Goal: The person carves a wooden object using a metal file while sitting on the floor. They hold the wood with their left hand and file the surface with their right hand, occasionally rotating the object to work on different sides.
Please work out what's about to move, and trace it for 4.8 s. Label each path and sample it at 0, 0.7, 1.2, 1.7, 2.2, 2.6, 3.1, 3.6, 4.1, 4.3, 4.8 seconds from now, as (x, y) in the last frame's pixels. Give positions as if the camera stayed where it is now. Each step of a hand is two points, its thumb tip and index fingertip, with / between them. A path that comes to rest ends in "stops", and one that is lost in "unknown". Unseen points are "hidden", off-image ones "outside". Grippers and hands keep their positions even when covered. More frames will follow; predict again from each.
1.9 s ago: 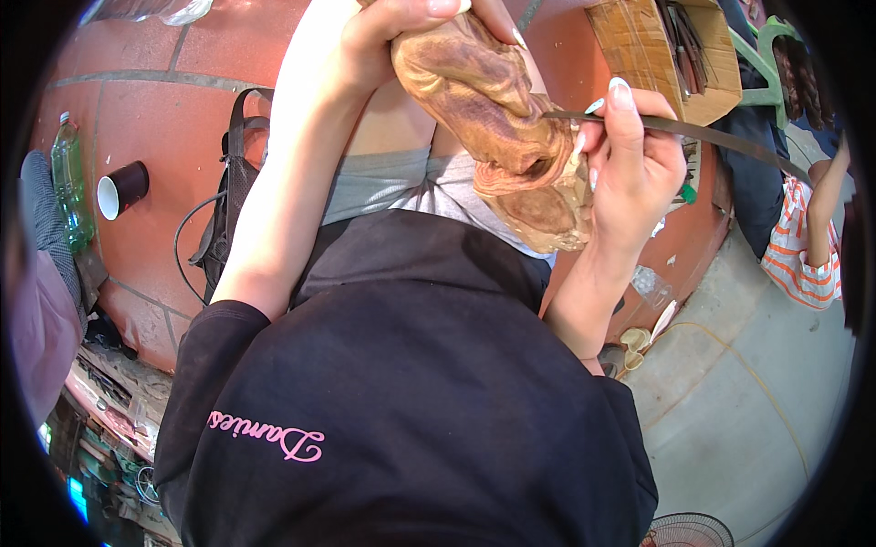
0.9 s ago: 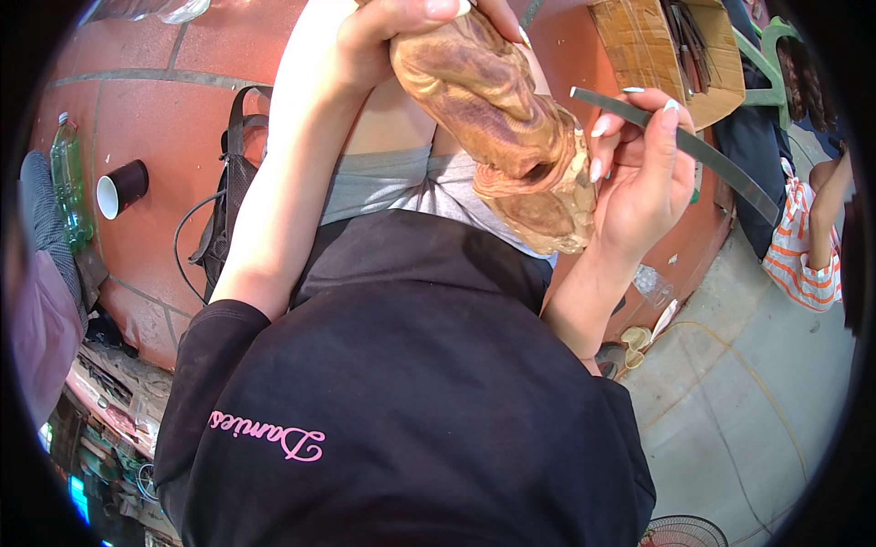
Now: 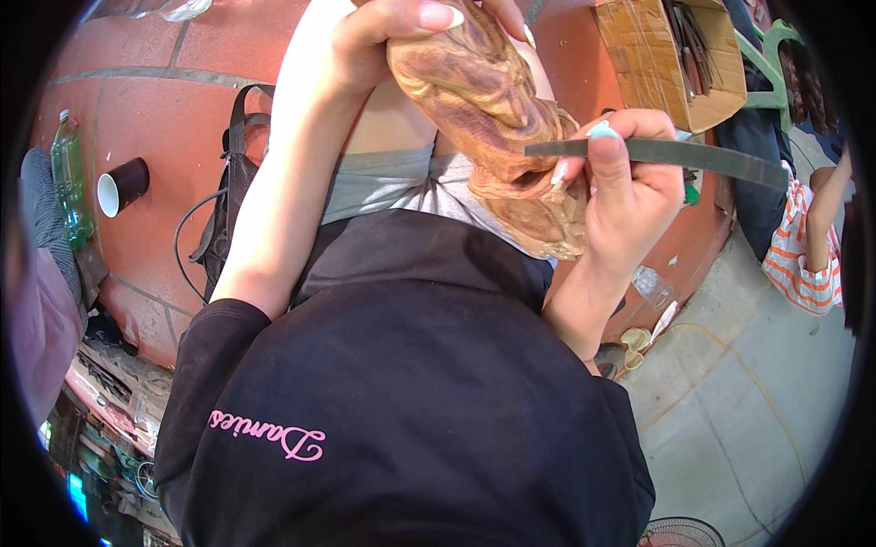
long flat metal file: (662, 152) (663, 145) (673, 152) (677, 155) (672, 151) (677, 156) (674, 138) (665, 101) (671, 101) (668, 102) (662, 105)
left hand: (454, 12)/(525, 23) (440, 13)/(515, 22) (441, 13)/(513, 21) (446, 15)/(515, 24) outside/(514, 17) (451, 16)/(518, 26) (452, 15)/(519, 24) (447, 10)/(515, 20) (441, 12)/(514, 14) (441, 9)/(513, 11) (434, 17)/(511, 16)
right hand: (587, 122)/(604, 126) (563, 110)/(588, 136) (591, 108)/(606, 141) (600, 108)/(611, 146) (591, 107)/(603, 141) (599, 107)/(611, 142) (669, 117)/(627, 124) (650, 91)/(610, 106) (651, 89)/(610, 104) (648, 85)/(609, 102) (642, 89)/(605, 107)

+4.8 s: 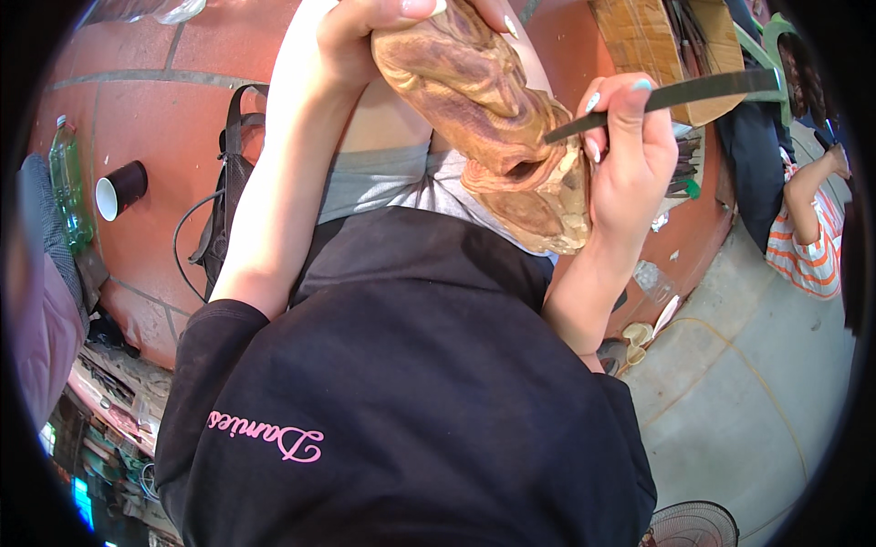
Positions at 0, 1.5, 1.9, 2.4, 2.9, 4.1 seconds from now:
carved wooden figurine: (472, 104) (480, 99) (481, 99) (487, 95) (494, 89) (507, 86)
long flat metal file: (661, 97) (698, 230) (673, 267) (645, 272) (618, 261) (694, 214)
left hand: (424, 11)/(505, 10) outside/(512, 4) outside/(513, 6) outside/(515, 8) outside/(516, 8) outside
right hand: (640, 81)/(603, 100) (681, 210)/(652, 186) (619, 210)/(636, 192) (591, 194)/(614, 178) (572, 157)/(599, 155) (687, 177)/(666, 154)

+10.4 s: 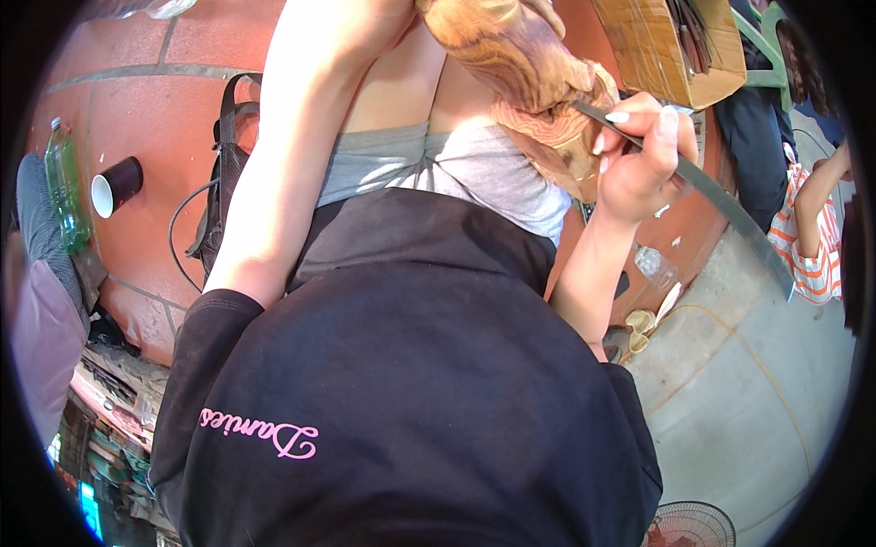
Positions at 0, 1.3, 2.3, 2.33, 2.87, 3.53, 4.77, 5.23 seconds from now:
carved wooden figurine: (509, 56) (512, 59) (511, 58) (513, 58) (515, 48) (504, 38) (479, 20) (482, 21)
long flat metal file: (698, 179) (701, 183) (704, 179) (703, 180) (650, 210) (645, 189) (643, 177) (638, 186)
right hand: (663, 111)/(631, 129) (675, 125)/(631, 137) (670, 119)/(633, 134) (669, 121)/(634, 135) (619, 120)/(625, 147) (606, 107)/(618, 141) (606, 94)/(621, 134) (600, 103)/(617, 142)

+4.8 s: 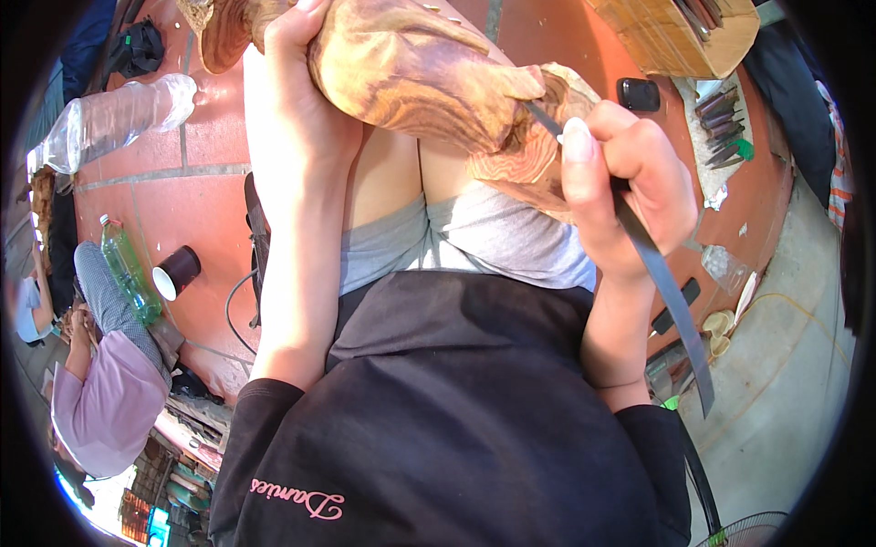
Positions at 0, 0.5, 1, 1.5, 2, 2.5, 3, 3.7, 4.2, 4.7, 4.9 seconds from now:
long flat metal file: (637, 232) (634, 243) (630, 258) (637, 242) (642, 233) (640, 236) (636, 246) (648, 241) (633, 239) (647, 244) (618, 262)
left hand: (276, 13)/outside (282, 9)/outside (292, 6)/outside (288, 4)/outside outside outside outside outside outside stops
right hand: (566, 131)/(601, 177) (563, 145)/(600, 188) (556, 155)/(593, 195) (565, 136)/(603, 183) (569, 132)/(602, 179) (575, 129)/(608, 180) (570, 139)/(603, 181) (573, 133)/(610, 179) (568, 135)/(601, 179) (571, 137)/(609, 186) (543, 146)/(587, 195)

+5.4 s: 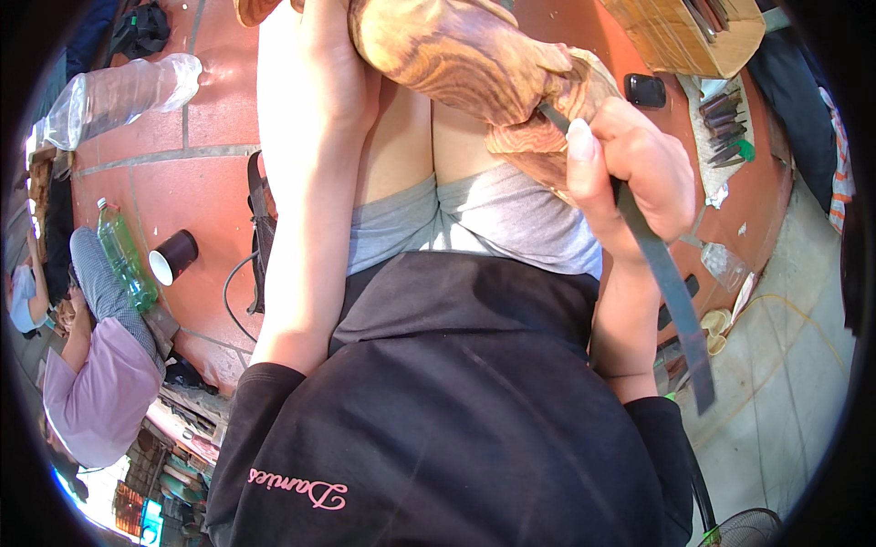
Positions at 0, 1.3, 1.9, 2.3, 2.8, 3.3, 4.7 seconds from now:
carved wooden figurine: (448, 53) (450, 51) (447, 52) (450, 50) (449, 51) (457, 49) (469, 59)
long flat metal file: (642, 235) (693, 182) (680, 188) (683, 191) (662, 200) (688, 208) hidden
left hand: outside outside outside outside outside outside (356, 14)/outside
right hand: (574, 125)/(609, 164) (620, 88)/(637, 131) (596, 88)/(631, 138) (596, 99)/(630, 141) (586, 106)/(616, 136) (598, 103)/(627, 145) (769, 215)/(742, 222)

